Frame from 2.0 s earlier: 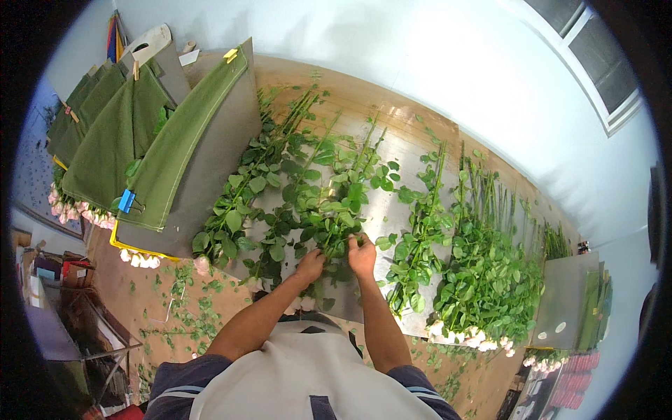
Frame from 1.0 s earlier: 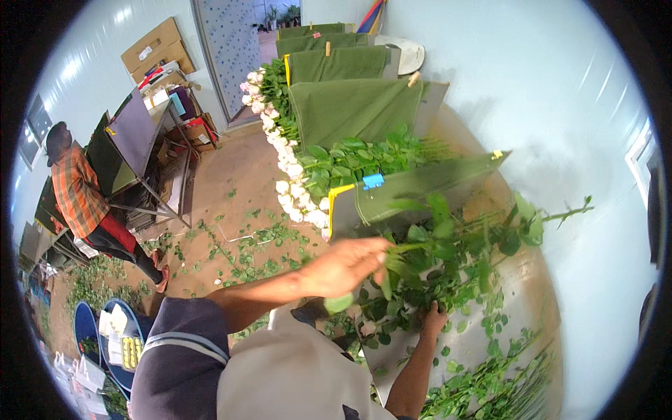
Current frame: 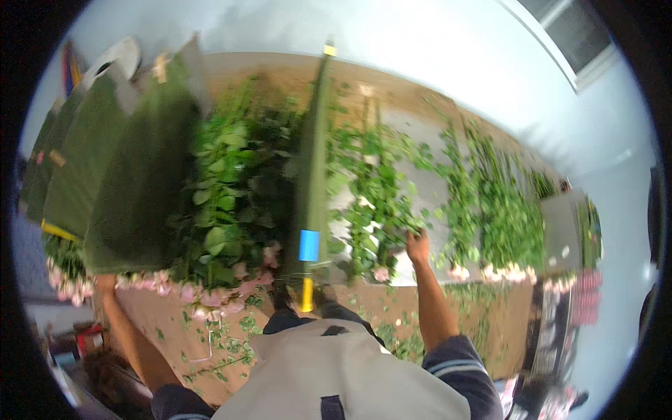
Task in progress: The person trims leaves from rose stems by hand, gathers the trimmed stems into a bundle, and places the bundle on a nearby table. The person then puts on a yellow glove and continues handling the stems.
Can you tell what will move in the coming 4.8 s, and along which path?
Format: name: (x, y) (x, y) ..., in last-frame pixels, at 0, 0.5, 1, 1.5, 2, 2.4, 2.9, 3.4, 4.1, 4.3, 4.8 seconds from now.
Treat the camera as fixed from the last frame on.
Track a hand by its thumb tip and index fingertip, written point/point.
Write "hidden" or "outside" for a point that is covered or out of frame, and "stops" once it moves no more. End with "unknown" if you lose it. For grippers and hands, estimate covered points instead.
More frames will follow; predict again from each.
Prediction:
small bunch of pink roses: (386, 199) (370, 191) (365, 186) (374, 184) (378, 192) (370, 194) (369, 192) (367, 188) (417, 211) (253, 218) hidden
left hand: (97, 239)/(93, 228) (313, 324)/(309, 314) (363, 248)/(355, 233) (309, 240)/(303, 232) (295, 236)/(293, 227) (320, 223)/(311, 212) (362, 247)/(355, 243) (355, 239)/(349, 237) (387, 286)/(383, 261) (278, 338)/(246, 302) (47, 231)/(42, 222)
right hand: (408, 231)/(417, 228) (364, 220)/(378, 212) (350, 222)/(357, 214) (372, 217)/(374, 214) (377, 218)/(375, 217) (365, 222)/(365, 221) (401, 222)/(405, 216) (422, 232)/(428, 223) (424, 226)/(418, 200) (465, 242)/(450, 180) (388, 255)/(384, 248)

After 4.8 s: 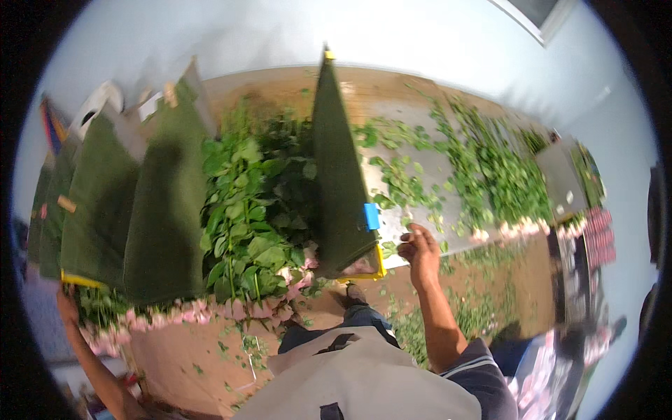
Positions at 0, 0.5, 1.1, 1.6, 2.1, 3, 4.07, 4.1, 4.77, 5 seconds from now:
bundle of leafy pink roses: (337, 169) (337, 169) (335, 183) (358, 174) (365, 172) (409, 176) (423, 179) (422, 179) (422, 179) (426, 175)
left hand: (66, 285)/(59, 277) (279, 403)/(284, 384) (329, 256)/(320, 245) (332, 247)/(320, 237) (325, 245)/(318, 230) (410, 230)/(401, 226) (421, 225)/(408, 221) (421, 226)/(407, 221) (419, 232)/(409, 226) (427, 235)/(412, 224)
right hand: (416, 231)/(411, 227) (358, 224)/(360, 221) (330, 213)/(336, 212) (355, 213)/(355, 209) (363, 212)/(361, 210) (448, 198)/(450, 195) (433, 205)/(435, 199) (432, 206)/(433, 201) (423, 212)/(423, 209) (426, 209)/(425, 206)

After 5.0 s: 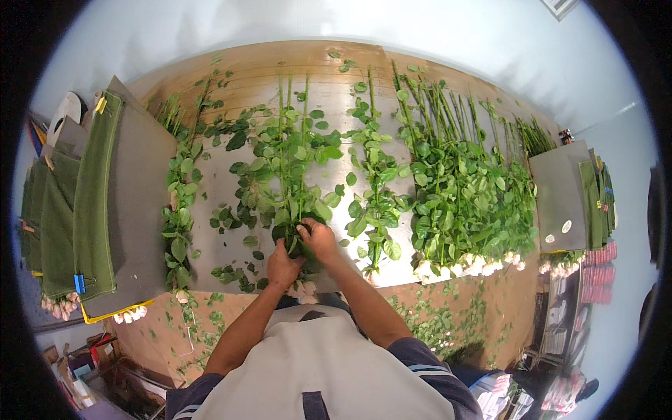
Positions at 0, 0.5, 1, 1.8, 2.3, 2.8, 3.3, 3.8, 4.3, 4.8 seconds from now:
bundle of leafy pink roses: (291, 184) (289, 189) (292, 188) (294, 187) (286, 167) (311, 182) (320, 185) (301, 194) (256, 172) (248, 190)
single leafy pink rose stem: (374, 184) (371, 182) (357, 181) (361, 176) (264, 163) (343, 178) (373, 180) (357, 172) (263, 200) (218, 183)
left hand: (301, 257)/(285, 240) (301, 257)/(284, 239) (299, 253)/(281, 235) (304, 256)/(284, 237) (313, 251)/(293, 233) (319, 254)/(310, 232) (318, 256)/(309, 237) (290, 262)/(286, 240) (262, 244)/(265, 212) (255, 260)/(259, 233)
right hand: (302, 225)/(307, 219) (369, 218)/(375, 210) (358, 222)/(360, 216) (361, 221)/(359, 220) (255, 201)/(253, 192) (341, 219)/(340, 220) (373, 227)/(375, 233) (352, 204)/(357, 197) (249, 220)/(258, 221) (209, 209)/(215, 202)

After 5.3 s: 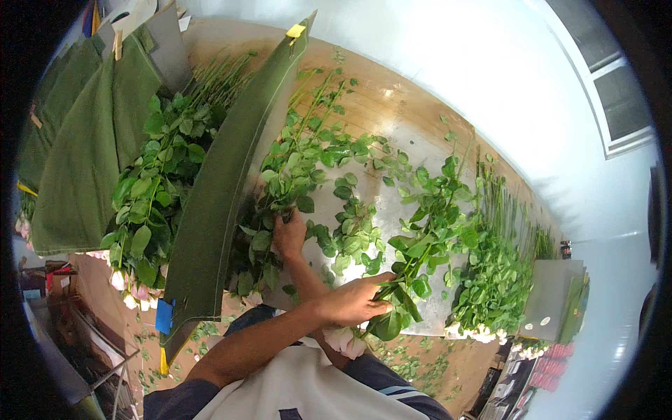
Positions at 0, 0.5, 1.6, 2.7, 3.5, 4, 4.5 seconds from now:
bundle of leafy pink roses: (422, 247) (413, 236) (397, 226) (420, 245) (410, 233) (407, 231) (413, 233)
single leafy pink rose stem: (294, 178) (356, 205) hidden hidden hidden hidden hidden
left hand: (389, 307)/(395, 280) (377, 289)/(382, 280) (387, 285)/(377, 272) (408, 294)/(409, 284) (402, 280)/(400, 269) (396, 274)/(394, 263) (404, 274)/(401, 261)
right hand: (278, 215)/(286, 209) (365, 281)/(373, 261) (474, 270)/(473, 270) (427, 261)/(427, 257) (464, 272)/(470, 269) (451, 276)/(456, 270) (462, 270)/(464, 268)

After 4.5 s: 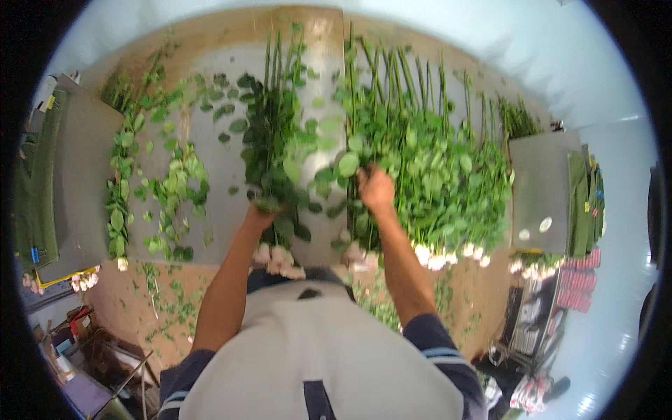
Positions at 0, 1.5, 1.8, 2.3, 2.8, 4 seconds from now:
bundle of leafy pink roses: (273, 147) (277, 150) (273, 155) (279, 150) (279, 143) (286, 142)
single leafy pink rose stem: (355, 152) (160, 155) stops
single leafy pink rose stem: hidden (377, 158) (350, 150) (307, 149) hidden hidden
left hand: (276, 196)/(276, 183) (275, 196)/(279, 187) (278, 203)/(276, 189) (288, 211)/(281, 189) (290, 208)/(282, 190) (302, 208)/(292, 194)
right hand: (359, 171)/(368, 167) (374, 188)/(384, 188) (349, 171)/(350, 169) (301, 183)/(301, 179) (308, 178)/(314, 174) (309, 185)/(308, 180)

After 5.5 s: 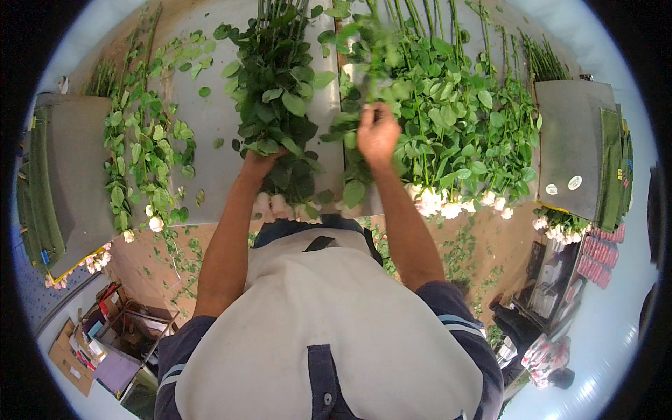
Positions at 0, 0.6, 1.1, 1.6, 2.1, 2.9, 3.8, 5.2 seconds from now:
bundle of leafy pink roses: (275, 94) (279, 88) (289, 82) (287, 83) (272, 91) (284, 91) stops
single leafy pink rose stem: (373, 89) (338, 89) (323, 86) hidden hidden hidden hidden hidden
single leafy pink rose stem: hidden hidden hidden hidden (402, 84) (301, 54) (151, 138) (151, 138)
single leafy pink rose stem: hidden hidden hidden hidden hidden hidden (405, 90) (326, 92)
left hand: (282, 149)/(278, 136) (278, 139)/(281, 130) (306, 155)/(298, 133) (298, 146)/(295, 130) (282, 152)/(273, 144) (298, 156)/(291, 141) (272, 137)/(287, 130) (291, 156)/(286, 139)
right hand: (367, 106)/(370, 108) (333, 121)/(341, 121) (315, 122)/(315, 119) (359, 116)/(367, 109) (401, 109)/(405, 110) (304, 89)/(311, 105) (394, 117)/(407, 115) (317, 141)/(326, 136)

